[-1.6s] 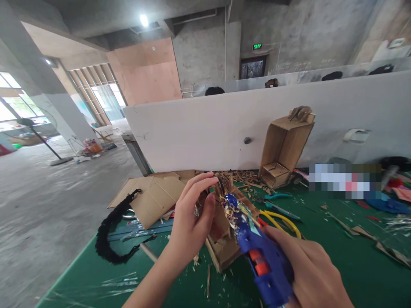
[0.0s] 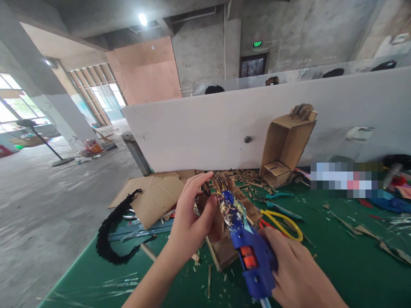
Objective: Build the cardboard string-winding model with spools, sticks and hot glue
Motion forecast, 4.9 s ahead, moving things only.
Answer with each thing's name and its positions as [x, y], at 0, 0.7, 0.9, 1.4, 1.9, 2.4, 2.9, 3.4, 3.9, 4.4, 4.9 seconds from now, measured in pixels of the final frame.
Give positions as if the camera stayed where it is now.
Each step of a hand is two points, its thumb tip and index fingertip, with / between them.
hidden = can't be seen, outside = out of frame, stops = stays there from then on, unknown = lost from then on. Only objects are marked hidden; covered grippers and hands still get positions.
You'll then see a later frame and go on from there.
blue hot glue gun: [248, 245] [249, 245] [251, 244] [250, 244] [250, 247] [251, 246] [251, 245] [259, 237] stops
left hand: [212, 196]/[214, 175] [211, 195]/[216, 177] [210, 195]/[217, 178] [211, 196]/[220, 182] [210, 198]/[213, 179] [212, 198]/[220, 183] [213, 197]/[215, 176] [213, 197]/[218, 179] [216, 200]/[213, 177] [213, 198]/[218, 181] [215, 198]/[212, 179]
right hand: [269, 256]/[254, 249] [269, 251]/[252, 242] [270, 251]/[253, 242] [271, 252]/[249, 230] [267, 255]/[247, 237] [268, 258]/[248, 232] [265, 256]/[246, 232] [264, 247]/[252, 229] [262, 243]/[254, 238] [257, 239]/[254, 238] [256, 240]/[254, 228]

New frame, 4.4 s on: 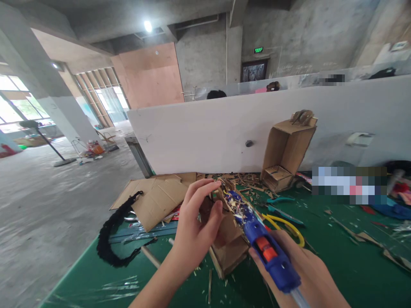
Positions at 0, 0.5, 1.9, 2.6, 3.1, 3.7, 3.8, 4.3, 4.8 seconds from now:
blue hot glue gun: [262, 241] [260, 241] [261, 242] [260, 243] [263, 244] [264, 245] [264, 245] [264, 244] [274, 232]
right hand: [259, 243]/[256, 243] [258, 245]/[256, 232] [259, 245]/[256, 240] [259, 248]/[253, 238] [262, 251]/[254, 239] [264, 253]/[255, 238] [264, 251]/[255, 240] [264, 249]/[255, 240] [265, 257]/[246, 231]

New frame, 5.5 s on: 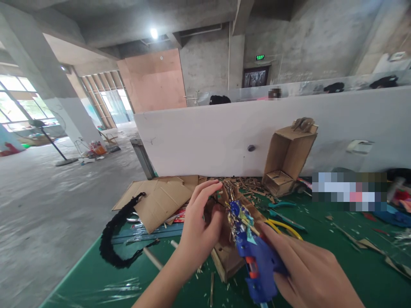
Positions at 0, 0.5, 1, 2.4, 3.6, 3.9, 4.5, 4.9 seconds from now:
blue hot glue gun: [253, 248] [257, 253] [256, 251] [285, 228] [287, 236] [289, 237] hidden hidden
cardboard model with spools and sticks: [225, 234] [226, 234] [227, 233] [232, 227] stops
left hand: [214, 208]/[225, 186] [213, 208]/[225, 184] [215, 208]/[220, 181] [216, 208]/[222, 179] [219, 206]/[222, 178] [219, 206]/[224, 181] [221, 203]/[221, 180] [240, 245]/[207, 182]
right hand: [278, 255]/[259, 226] [290, 251]/[267, 229] [283, 248]/[264, 225] [263, 235]/[264, 236] [264, 247]/[270, 266] [265, 248]/[279, 273] unknown

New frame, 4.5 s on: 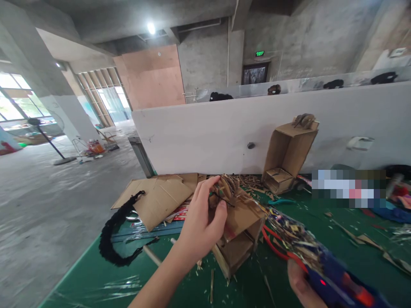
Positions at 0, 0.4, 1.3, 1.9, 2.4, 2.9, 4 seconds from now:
blue hot glue gun: hidden hidden [297, 261] [252, 290] outside outside [248, 291]
small cardboard scrap: hidden hidden hidden hidden hidden [266, 188] [306, 297]
left hand: [221, 201]/[222, 178] [241, 244]/[207, 179] outside/[247, 280] outside/[256, 283] outside/[258, 305] outside/[255, 295] outside/[263, 295]

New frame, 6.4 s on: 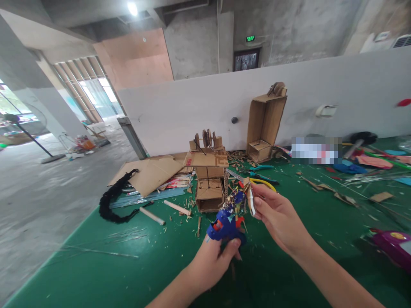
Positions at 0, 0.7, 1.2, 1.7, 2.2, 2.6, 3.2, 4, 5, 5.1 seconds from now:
small cardboard scrap: [250, 197] [253, 194] [248, 192] [250, 194] [250, 192] [252, 193] [254, 193] [269, 186] [254, 191] [255, 191]
left hand: [236, 237]/[241, 235] [236, 240]/[241, 234] [235, 236]/[240, 235] [236, 237]/[240, 236] [238, 241]/[241, 242] [238, 241]/[242, 242] [236, 237]/[240, 233] [237, 237]/[242, 233] [236, 235]/[238, 245] [237, 234]/[239, 244]
right hand: [252, 197]/[246, 187] [253, 191]/[250, 179] [251, 196]/[250, 180] [255, 197]/[249, 187] [254, 195]/[249, 186] [255, 194]/[251, 181] [257, 197]/[252, 182] [274, 185]/[272, 174] [256, 192]/[259, 181] [258, 191]/[261, 180]

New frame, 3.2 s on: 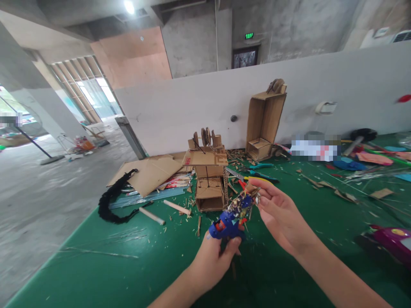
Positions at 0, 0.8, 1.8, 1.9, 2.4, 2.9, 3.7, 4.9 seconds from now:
blue hot glue gun: [231, 220] [232, 219] [230, 219] [230, 219] [230, 218] [232, 227] [251, 230] [252, 229]
small cardboard scrap: [254, 192] [269, 184] [254, 190] [255, 189] [269, 181] [274, 175] [282, 170] hidden
left hand: [236, 236]/[241, 232] [237, 236]/[242, 232] [237, 234]/[238, 244] [238, 233]/[240, 243] [238, 232]/[245, 237] [243, 245]/[242, 237] [247, 243]/[240, 238] [230, 234]/[233, 232]
right hand: [257, 195]/[252, 180] [274, 183]/[272, 172] [256, 190]/[259, 180] [258, 189]/[261, 179] [272, 179]/[276, 172] [274, 175]/[281, 171] [285, 171]/[292, 166] [283, 183]/[282, 181]

